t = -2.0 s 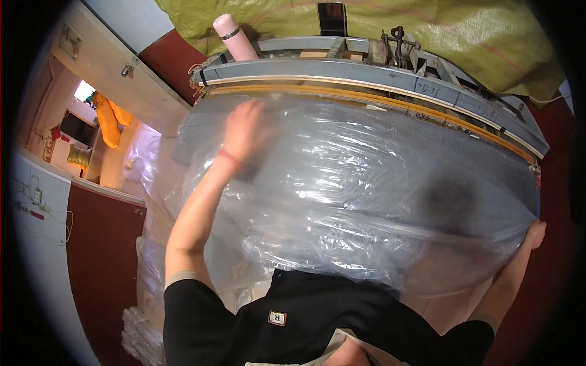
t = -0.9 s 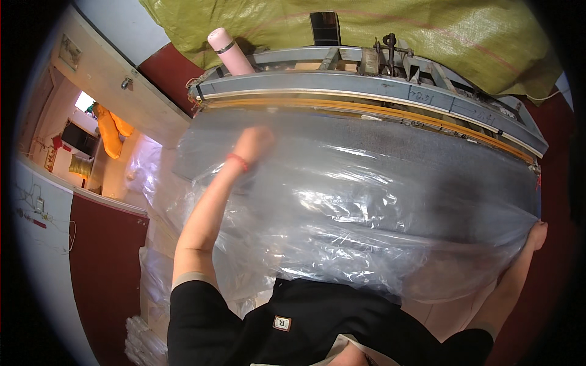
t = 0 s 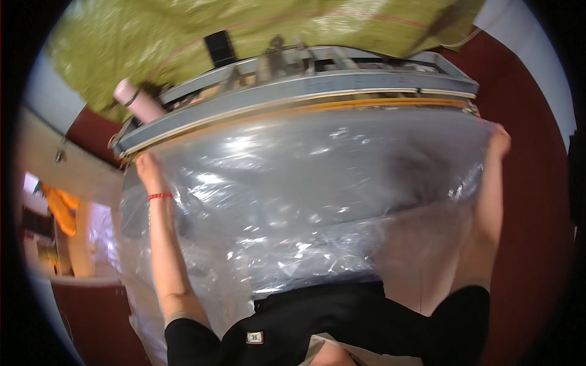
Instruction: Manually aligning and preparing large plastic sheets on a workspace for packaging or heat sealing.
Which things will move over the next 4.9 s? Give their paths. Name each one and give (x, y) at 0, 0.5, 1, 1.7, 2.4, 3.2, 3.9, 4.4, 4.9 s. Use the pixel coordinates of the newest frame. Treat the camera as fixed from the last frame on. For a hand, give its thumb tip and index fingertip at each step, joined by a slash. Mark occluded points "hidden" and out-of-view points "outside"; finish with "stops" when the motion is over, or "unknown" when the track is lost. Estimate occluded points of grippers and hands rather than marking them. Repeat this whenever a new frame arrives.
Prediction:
large clear plastic sheet: (311, 197) (326, 181) (316, 189) (239, 240) (308, 235) (289, 251) (353, 231) (328, 244) (242, 217)
left hand: (148, 152)/(152, 154) (151, 148)/(153, 154) (149, 153)/(150, 153) (149, 218)/(148, 218) (240, 255)/(238, 251) unknown
right hand: (496, 127)/(494, 125) (464, 102)/(467, 107) (469, 101)/(464, 108) (210, 153)/(201, 138) (471, 122)/(468, 122) (480, 132)/(477, 132) (479, 117)/(476, 117) (502, 144)/(500, 144) (506, 160)/(505, 162)

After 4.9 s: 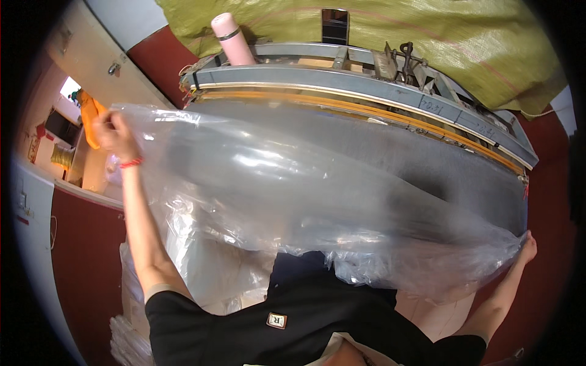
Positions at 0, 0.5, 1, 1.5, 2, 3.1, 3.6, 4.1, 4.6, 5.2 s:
large clear plastic sheet: (311, 197) (386, 224) (403, 229) (396, 234) (341, 224) (342, 214) (375, 194) (381, 188) (374, 192) (360, 232)
left hand: (130, 112)/(120, 108) (178, 120)/(169, 120) (442, 288)/(460, 260) (175, 174)/(187, 138) (192, 172)/(195, 171) (245, 131)/(239, 123) (207, 107)/(207, 110) (202, 97)/(202, 102) (214, 109)/(212, 109) (331, 161)/(318, 155)
right hand: (529, 231)/(527, 233) (522, 216)/(525, 221) (520, 216)/(521, 218) (522, 214)/(525, 218) (521, 211)/(523, 215) (532, 218)/(528, 217) (519, 175)/(518, 175) (515, 165)/(513, 167) (517, 175)/(518, 177) (413, 157)/(415, 125)

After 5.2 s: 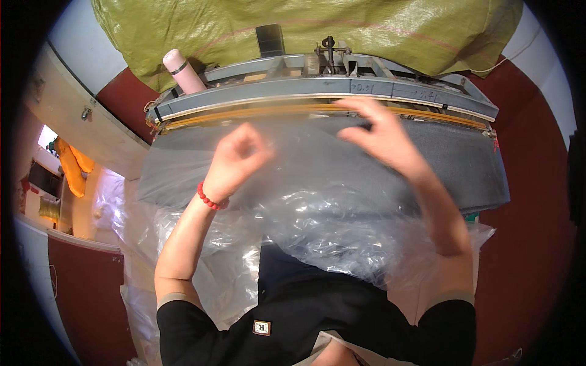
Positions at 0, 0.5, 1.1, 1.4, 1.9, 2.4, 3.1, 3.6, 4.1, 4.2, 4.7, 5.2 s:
large clear plastic sheet: (311, 210) (298, 217) (292, 200) (294, 225) (276, 206) (307, 206) (314, 199) (332, 196) (342, 180) (340, 176) (342, 176) (300, 193)
left hand: (271, 153)/(258, 150) (275, 152)/(270, 145) (320, 270)/(323, 273) (152, 282)/(154, 282) (92, 175)/(97, 163) (223, 191)/(217, 169) (245, 139)/(240, 127) (239, 129)/(235, 128) (190, 122)/(191, 125) (192, 120)/(192, 123) (188, 121)/(188, 122) (166, 149)/(162, 148)
right hand: (346, 133)/(340, 105) (293, 153)/(290, 154) (401, 111)/(397, 110) (478, 147)/(477, 150) (510, 157)/(510, 160) (500, 169)/(501, 174) (507, 180)/(506, 185) (517, 180)/(513, 179) (473, 123)/(471, 125) (473, 121)/(472, 125) (484, 125)/(481, 126) (320, 113)/(329, 103)

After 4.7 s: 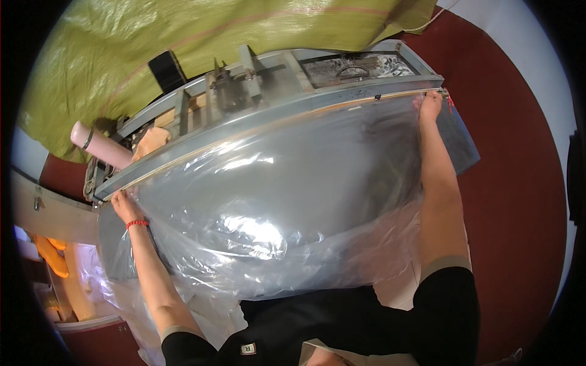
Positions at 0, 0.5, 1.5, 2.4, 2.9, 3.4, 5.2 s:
large clear plastic sheet: (284, 201) (247, 234) (279, 247) (263, 245) (278, 238) (277, 212) (263, 276)
left hand: (120, 188)/(121, 189) (108, 236)/(105, 236) (152, 280)/(150, 270) (156, 226)/(147, 221) (164, 208)/(160, 206) (131, 176)/(135, 181) (230, 298)/(232, 286)
right hand: (432, 89)/(428, 91) (232, 151)/(238, 135) (427, 132)/(431, 134) (439, 141)/(443, 144) (441, 137)/(443, 138) (398, 89)/(400, 94) (289, 101)/(275, 104)

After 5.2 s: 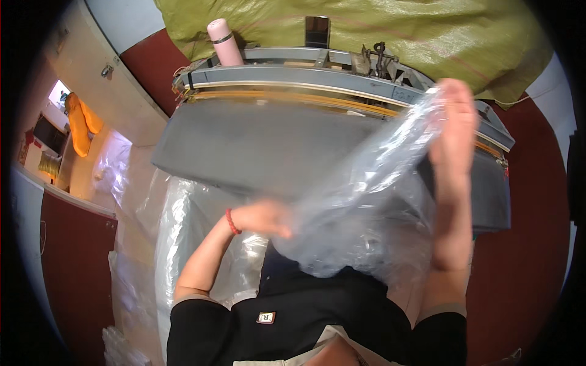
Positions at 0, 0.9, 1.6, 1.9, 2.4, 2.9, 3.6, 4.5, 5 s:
large clear plastic sheet: (357, 206) (325, 188) (378, 198) (398, 206) (394, 219) (344, 209) (341, 208) (366, 186) (367, 175)
left hand: (288, 227)/(290, 221) (180, 130)/(169, 125) (439, 276)/(451, 265) (443, 255)/(447, 243) (347, 228)/(380, 218) (180, 152)/(182, 141) (258, 181)/(254, 151) (231, 102)/(233, 103) (227, 91)/(224, 95)
right hand: (447, 94)/(440, 91) (505, 198)/(503, 202) (500, 191)/(499, 197) (502, 191)/(500, 197) (501, 193)/(500, 196) (503, 195)/(503, 199) (503, 194)/(502, 198) (499, 162)/(499, 163) (489, 152)/(490, 156)

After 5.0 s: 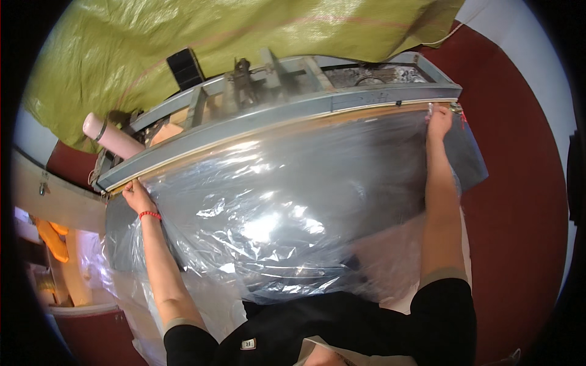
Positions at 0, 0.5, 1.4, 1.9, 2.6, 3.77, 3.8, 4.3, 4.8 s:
large clear plastic sheet: (293, 206) (275, 222) (288, 241) (286, 248) (289, 231) (296, 208) (297, 207) (292, 208) (338, 217)
left hand: (134, 177)/(133, 181) (136, 195)/(134, 195) (163, 238)/(158, 223) (188, 282)/(184, 273) (179, 205)/(167, 201) (141, 172)/(144, 179) (141, 172)/(143, 180) (134, 188)/(133, 188) (265, 283)/(263, 278)
right hand: (432, 103)/(434, 107) (371, 83)/(376, 78) (448, 144)/(450, 144) (449, 143)/(451, 144) (453, 150)/(455, 151) (416, 103)/(419, 106) (417, 103)/(419, 106) (456, 119)/(458, 115) (437, 238)/(441, 231)

